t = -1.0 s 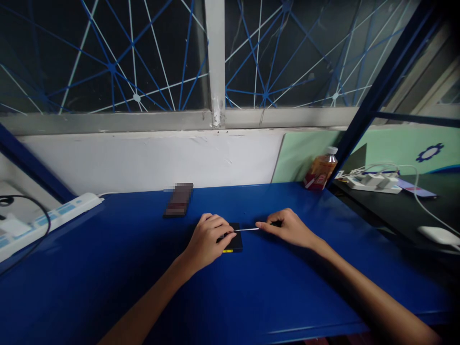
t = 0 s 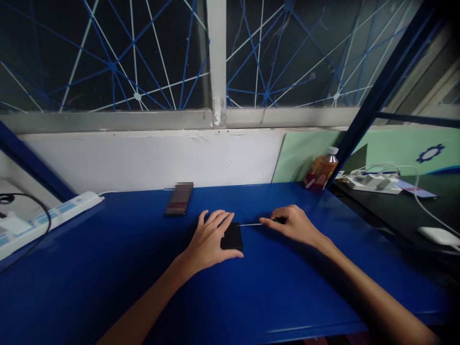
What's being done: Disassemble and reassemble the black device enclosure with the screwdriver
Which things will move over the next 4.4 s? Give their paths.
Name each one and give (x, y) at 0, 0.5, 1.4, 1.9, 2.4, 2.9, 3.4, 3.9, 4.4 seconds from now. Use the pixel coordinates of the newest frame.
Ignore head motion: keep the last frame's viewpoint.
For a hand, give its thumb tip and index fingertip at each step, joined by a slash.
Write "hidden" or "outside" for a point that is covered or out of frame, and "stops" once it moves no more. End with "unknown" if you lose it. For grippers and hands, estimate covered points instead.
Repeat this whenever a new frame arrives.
left hand: (244, 256)/(238, 216) (240, 244)/(236, 212) (239, 253)/(239, 218) stops
right hand: (263, 220)/(273, 230) (267, 215)/(276, 225) (270, 232)/(269, 220) (268, 223)/(270, 230) (267, 225)/(268, 227) (268, 229)/(272, 225) (268, 233)/(269, 222) (267, 228)/(268, 223) (266, 223)/(275, 231)

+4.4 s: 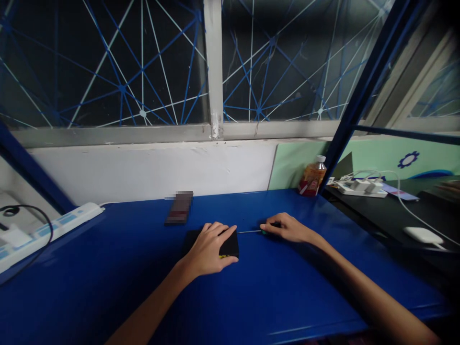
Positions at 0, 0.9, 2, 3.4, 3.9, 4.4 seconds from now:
green and black screwdriver: (263, 231) (262, 229) (262, 229) (262, 231) (262, 231) (269, 216)
right hand: (263, 228)/(273, 236) (265, 237)/(267, 227) (264, 231)/(266, 231) (262, 228)/(268, 237) (263, 231)/(271, 239) (267, 215)/(271, 223)

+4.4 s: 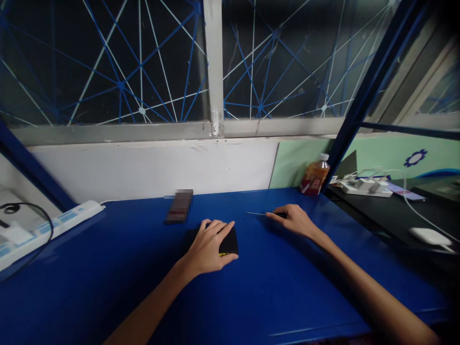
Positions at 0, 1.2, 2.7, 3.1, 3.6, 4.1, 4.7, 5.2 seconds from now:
green and black screwdriver: (270, 216) (258, 230) (268, 230) (266, 231) (267, 232) (265, 231) (265, 231) (264, 235)
left hand: (238, 256)/(238, 223) (230, 232)/(232, 233) (237, 246)/(232, 216) (236, 245)/(232, 216) (237, 247)/(234, 216) (236, 245)/(233, 215) (235, 244)/(232, 216) (237, 248)/(234, 220)
right hand: (268, 215)/(272, 223) (258, 229)/(264, 240) (269, 231)/(272, 236) (267, 231)/(270, 237) (268, 234)/(271, 238) (269, 234)/(272, 235) (269, 235)/(271, 235) (269, 244)/(273, 234)

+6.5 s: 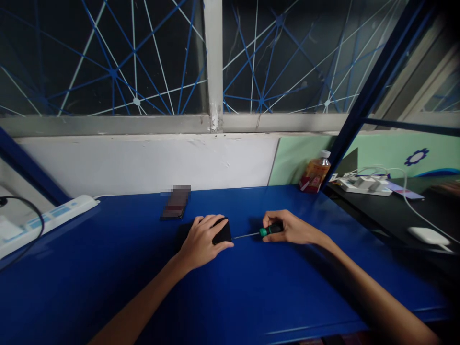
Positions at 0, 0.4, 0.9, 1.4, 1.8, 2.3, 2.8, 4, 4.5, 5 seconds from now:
green and black screwdriver: (262, 232) (261, 231) (261, 230) (261, 232) (262, 232) (260, 232) (261, 232) (261, 232) (264, 221) (264, 222)
right hand: (266, 241)/(268, 231) (263, 229)/(267, 237) (263, 231)/(267, 237) (264, 236)/(268, 236) (265, 242)/(267, 231) (263, 239)/(264, 234) (263, 235)/(265, 238) (263, 237)/(266, 241) (265, 223)/(268, 229) (264, 225)/(267, 229)

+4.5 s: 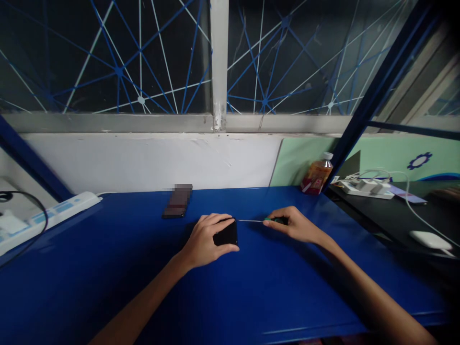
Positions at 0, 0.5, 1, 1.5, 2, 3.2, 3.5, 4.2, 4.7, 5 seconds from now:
green and black screwdriver: (266, 221) (265, 222) (262, 229) (262, 228) (259, 228) (260, 229) (259, 228) (258, 221) (256, 224) (256, 224)
left hand: (239, 248)/(238, 220) (239, 250)/(238, 222) (239, 257)/(239, 229) (238, 255)/(237, 228) (236, 257)/(237, 230) (235, 255)/(235, 228) (235, 255)/(235, 227) (234, 249)/(235, 223) (232, 252)/(233, 226) (232, 252)/(233, 227)
right hand: (266, 223)/(270, 230) (266, 226)/(268, 230) (261, 231)/(266, 230) (261, 235)/(266, 229) (259, 228)/(266, 236) (258, 235)/(263, 229) (261, 229)/(264, 231) (257, 226)/(262, 222) (256, 228)/(258, 226) (254, 230)/(258, 225)

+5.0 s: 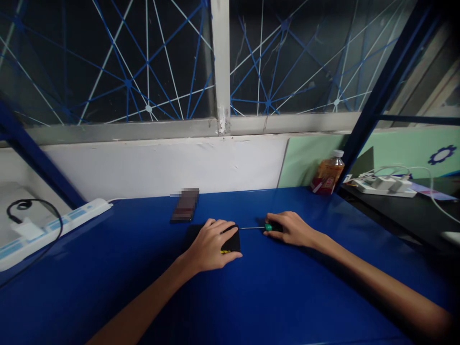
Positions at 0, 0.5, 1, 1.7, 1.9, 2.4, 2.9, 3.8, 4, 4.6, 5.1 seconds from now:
green and black screwdriver: (267, 227) (267, 228) (267, 228) (268, 226) (269, 226) (270, 226) (272, 232) (270, 236) stops
left hand: (243, 257)/(243, 230) (241, 255)/(241, 229) (242, 256)/(242, 229) (240, 253)/(245, 230) (243, 257)/(249, 235) (247, 260)/(249, 232) (241, 253)/(241, 226) (240, 246)/(240, 222) stops
right hand: (266, 233)/(269, 228) (266, 234)/(272, 229) (268, 233)/(272, 227) (268, 229)/(273, 229) (269, 228)/(274, 228) (272, 230)/(275, 228) (274, 235)/(277, 238) (273, 240)/(277, 244) (272, 241)/(277, 245) (268, 246)/(274, 241) (270, 251)/(274, 240)

